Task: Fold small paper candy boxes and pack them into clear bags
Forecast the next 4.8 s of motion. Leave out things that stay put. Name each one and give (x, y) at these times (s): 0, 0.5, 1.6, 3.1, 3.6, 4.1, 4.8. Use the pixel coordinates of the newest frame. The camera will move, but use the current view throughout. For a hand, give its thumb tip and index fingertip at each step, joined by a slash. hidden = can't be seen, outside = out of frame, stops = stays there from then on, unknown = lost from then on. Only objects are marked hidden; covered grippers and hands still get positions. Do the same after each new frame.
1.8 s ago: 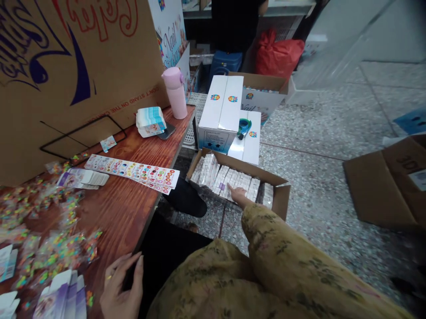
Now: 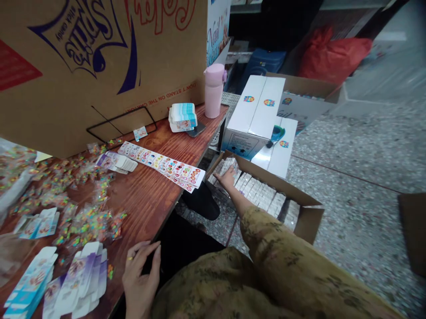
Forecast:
bagged pack of candy boxes: (228, 171) hidden (257, 185) hidden (261, 194) (263, 194) (266, 195)

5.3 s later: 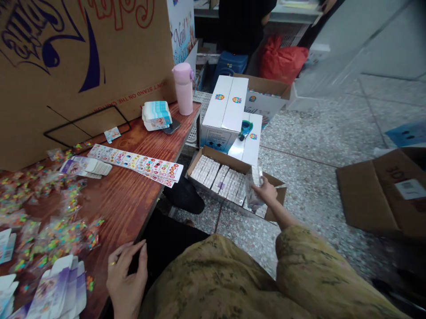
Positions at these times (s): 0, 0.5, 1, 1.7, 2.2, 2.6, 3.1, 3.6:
bagged pack of candy boxes: (254, 188) (271, 192) (259, 193) (240, 187) (229, 176) (223, 178) (219, 174) (200, 161)
right hand: (252, 185)/(262, 177) (265, 187)/(271, 179) (256, 190)/(259, 180) (236, 185)/(240, 175) (227, 175)/(231, 165) (220, 178)/(224, 169) (217, 173)/(222, 164) (195, 166)/(199, 164)

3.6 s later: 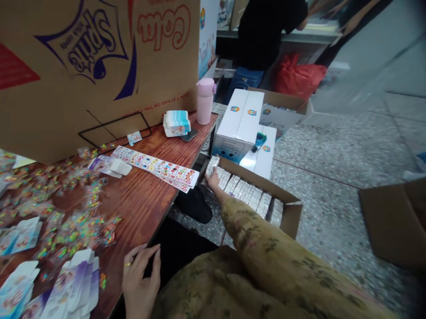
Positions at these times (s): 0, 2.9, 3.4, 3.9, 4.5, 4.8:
left hand: (157, 253)/(159, 247) outside unknown
right hand: (207, 173)/(211, 171) (121, 268)/(121, 256) unknown

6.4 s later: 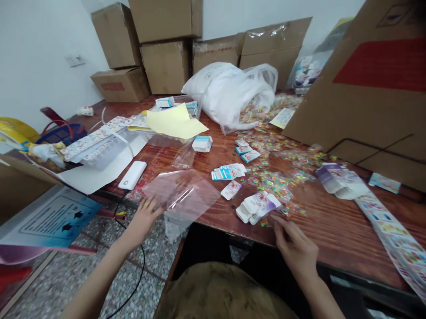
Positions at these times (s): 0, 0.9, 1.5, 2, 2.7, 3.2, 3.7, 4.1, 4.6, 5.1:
flat clear plastic bag: (181, 197) (181, 188) (185, 174) stops
purple and white candy box: hidden hidden (262, 200) (275, 203) (285, 239) (283, 243) (285, 243) (287, 244) (287, 246) (339, 236)
purple and white candy box: hidden hidden hidden hidden (277, 202) (277, 202) (277, 202) (277, 202) (277, 202) (268, 199)
left hand: (152, 215)/(165, 210) (196, 196)/(201, 183) (197, 175)/(200, 170) (263, 217)/(260, 191) (302, 267)/(276, 251) (276, 229)/(271, 227) (266, 226)/(266, 219) (269, 225)/(268, 217) (271, 222)/(272, 217) (257, 208)/(253, 200)
right hand: (276, 223)/(272, 216) (279, 220)/(274, 214) (257, 197)/(264, 194) (278, 200)/(275, 206) (281, 229)/(278, 215) (284, 229)/(276, 225) (282, 232)/(279, 227) (289, 237)/(282, 228) (291, 240)/(282, 229) (266, 197)/(267, 195)

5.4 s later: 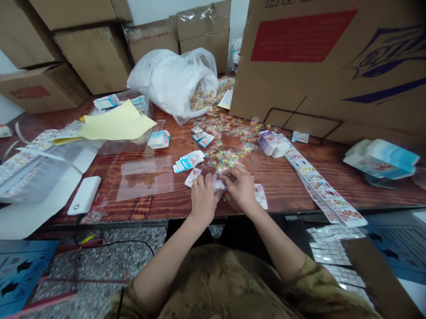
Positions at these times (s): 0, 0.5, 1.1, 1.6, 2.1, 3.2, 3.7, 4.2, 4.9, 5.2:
purple and white candy box: (217, 182) (229, 192) (231, 206) (227, 211) (230, 216) (261, 167) stops
purple and white candy box: hidden hidden hidden (221, 182) (221, 182) (219, 180) (231, 191) (229, 204) (229, 203) (230, 206)
left hand: (218, 189)/(210, 175) (235, 202)/(234, 204) (245, 213)/(234, 195) (223, 196)/(222, 192) (225, 198)/(224, 194) (219, 187)/(216, 173) (241, 207)/(238, 208) (243, 219)/(234, 216) (245, 209)/(229, 196) (234, 201)/(231, 198)
right hand: (220, 174)/(221, 177) (233, 196)/(233, 202) (234, 200)/(232, 193) (234, 203)/(231, 198) (239, 205)/(233, 203) (222, 173)/(223, 176) (237, 195)/(231, 201) (235, 211)/(235, 216) (236, 202)/(234, 191) (236, 200)/(233, 192)

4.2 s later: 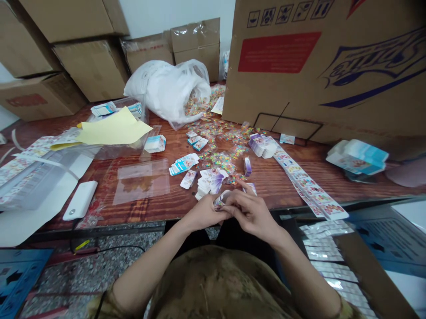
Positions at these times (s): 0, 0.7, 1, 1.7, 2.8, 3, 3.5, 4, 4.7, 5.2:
purple and white candy box: (251, 190) (251, 190) (251, 190) (251, 190) (251, 190) (251, 190) (251, 190) (251, 190) (210, 142) (192, 134)
purple and white candy box: (248, 167) (248, 167) (248, 167) (248, 167) (247, 165) (250, 163) (202, 143) (197, 143) stops
purple and white candy box: (221, 201) (220, 199) (221, 202) (221, 206) (181, 159) (177, 150) (182, 141) (187, 144) stops
stack of flat blue candy boxes: (184, 165) (184, 165) (184, 165) (184, 165) (184, 165) (184, 165) (184, 165) (189, 157) (186, 175) (179, 176)
left hand: (234, 215)/(227, 213) (235, 204)/(221, 194) (225, 197)/(223, 196) (219, 191)/(216, 190) (177, 145)/(175, 152) (172, 141)/(170, 144) (183, 141)/(179, 137) (187, 163)/(187, 161) (185, 180)/(184, 176) (179, 182)/(180, 177)
right hand: (226, 207)/(226, 212) (227, 198)/(226, 189) (227, 196)/(225, 190) (228, 194)/(225, 194) (242, 171)/(250, 163) (249, 166)/(253, 161) (204, 146)/(204, 141) (250, 167)/(250, 165) (210, 147)/(214, 137) (184, 181)/(185, 181)

